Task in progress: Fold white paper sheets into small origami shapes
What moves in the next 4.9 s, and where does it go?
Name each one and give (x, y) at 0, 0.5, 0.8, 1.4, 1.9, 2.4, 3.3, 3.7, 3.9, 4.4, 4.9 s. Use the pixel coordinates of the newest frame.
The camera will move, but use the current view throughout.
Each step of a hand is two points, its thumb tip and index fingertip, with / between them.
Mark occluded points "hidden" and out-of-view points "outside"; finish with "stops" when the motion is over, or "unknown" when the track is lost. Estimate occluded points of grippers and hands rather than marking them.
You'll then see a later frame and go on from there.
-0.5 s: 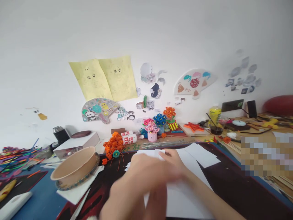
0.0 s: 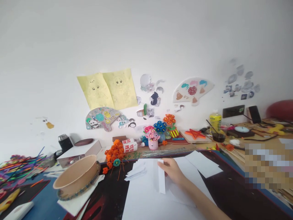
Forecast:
small folded white paper: (161, 177) (162, 169) (161, 174) (158, 178) (161, 175) (163, 172) (162, 174) (162, 174) (162, 173) (159, 170) (161, 170)
right hand: (156, 162)/(160, 169) (157, 162)/(163, 169) (157, 162)/(165, 169) (156, 163)/(159, 169) (158, 160)/(162, 167) (157, 161)/(161, 167) (160, 155)/(162, 164) (160, 155)/(158, 159) (160, 156)/(158, 156) (158, 157)/(159, 164) (160, 155)/(165, 165)

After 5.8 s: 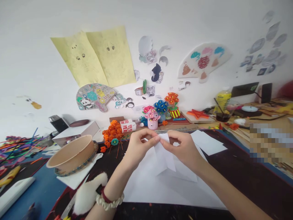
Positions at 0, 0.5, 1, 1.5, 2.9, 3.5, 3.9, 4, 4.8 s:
small folded white paper: (165, 152) (162, 149) (164, 146) (164, 147) (166, 145) (166, 145) (166, 145) stops
left hand: (161, 138)/(158, 140) (159, 134)/(155, 139) (157, 133)/(155, 137) (159, 135)/(156, 137) (159, 134)/(159, 138) (156, 133)/(157, 139) (159, 136)/(158, 140) stops
right hand: (162, 140)/(174, 148) (160, 140)/(161, 143) (160, 140)/(158, 143) (160, 140)/(159, 145) (160, 139)/(161, 145) (161, 140)/(163, 146) (160, 140)/(160, 144) stops

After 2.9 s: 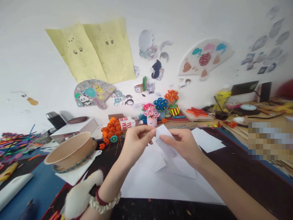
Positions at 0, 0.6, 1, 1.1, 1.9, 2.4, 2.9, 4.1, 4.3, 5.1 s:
right hand: (160, 136)/(161, 142) (161, 137)/(163, 143) (160, 137)/(160, 141) (160, 138)/(161, 142) (161, 137)/(160, 141) (161, 139)/(158, 139) (160, 138)/(164, 146) (161, 138)/(176, 146) (160, 139)/(169, 146) unknown

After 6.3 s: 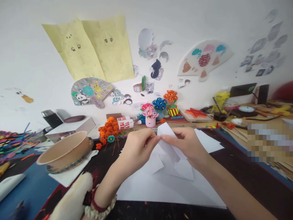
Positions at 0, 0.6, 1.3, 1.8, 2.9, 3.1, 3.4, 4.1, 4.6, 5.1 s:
small folded white paper: (169, 143) (159, 120) (167, 120) (167, 124) (163, 122) (163, 123) (161, 121) (160, 118) stops
left hand: (159, 137)/(151, 148) (150, 124)/(144, 131) (161, 132)/(156, 143) (154, 136)/(162, 131) (166, 146)/(161, 122) (165, 146)/(166, 136) (163, 139)/(161, 141) (159, 133)/(157, 135) (160, 130)/(151, 127) (161, 131)/(158, 142)
right hand: (162, 136)/(164, 142) (185, 120)/(161, 123) (161, 133)/(159, 137) (166, 134)/(169, 144) (163, 134)/(167, 144) (165, 133)/(167, 142) (164, 133)/(167, 144) (161, 138)/(160, 142) (160, 137)/(161, 141) (161, 135)/(162, 141)

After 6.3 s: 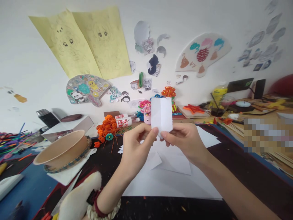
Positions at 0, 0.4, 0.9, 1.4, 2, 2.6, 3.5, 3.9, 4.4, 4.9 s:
small folded white paper: (162, 115) (162, 115) (164, 115) (170, 111) (172, 111) (165, 113) (159, 118) (163, 126) (163, 138) (165, 141)
left hand: (159, 129)/(158, 140) (157, 129)/(156, 141) (161, 132)/(158, 142) (166, 132)/(166, 142) (164, 132)/(168, 139) (161, 130)/(158, 138) (157, 128)/(157, 138) (160, 131)/(158, 140) (158, 133)/(157, 136) (156, 138)/(160, 130)
right hand: (161, 133)/(161, 137) (161, 135)/(162, 138) (162, 132)/(163, 137) (165, 129)/(166, 136) (166, 127)/(169, 134) (162, 131)/(162, 135) (158, 140)/(159, 142) (168, 124)/(161, 128) (163, 129)/(161, 131) (162, 129)/(161, 135)

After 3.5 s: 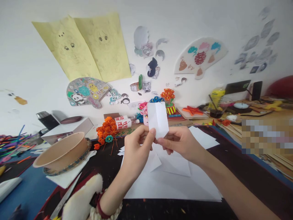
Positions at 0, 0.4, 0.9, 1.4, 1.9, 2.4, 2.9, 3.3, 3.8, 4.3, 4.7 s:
small folded white paper: (158, 120) (162, 128) (163, 140) (164, 143) (165, 144) (166, 147) (164, 147) (164, 148) (163, 151) stops
left hand: (156, 130)/(156, 139) (159, 133)/(157, 142) (157, 135)/(156, 138) (155, 140)/(159, 132) (156, 140)/(161, 134) (161, 134)/(159, 142) (160, 134)/(157, 142) (158, 134)/(156, 141) stops
right hand: (157, 142)/(158, 143) (167, 126)/(161, 130) (162, 131)/(160, 133) (161, 131)/(160, 137) (161, 131)/(159, 136) (161, 132)/(160, 136) (159, 135)/(162, 143) (158, 139)/(161, 145) (157, 144)/(166, 148) (156, 145)/(175, 148) (156, 145)/(175, 148)

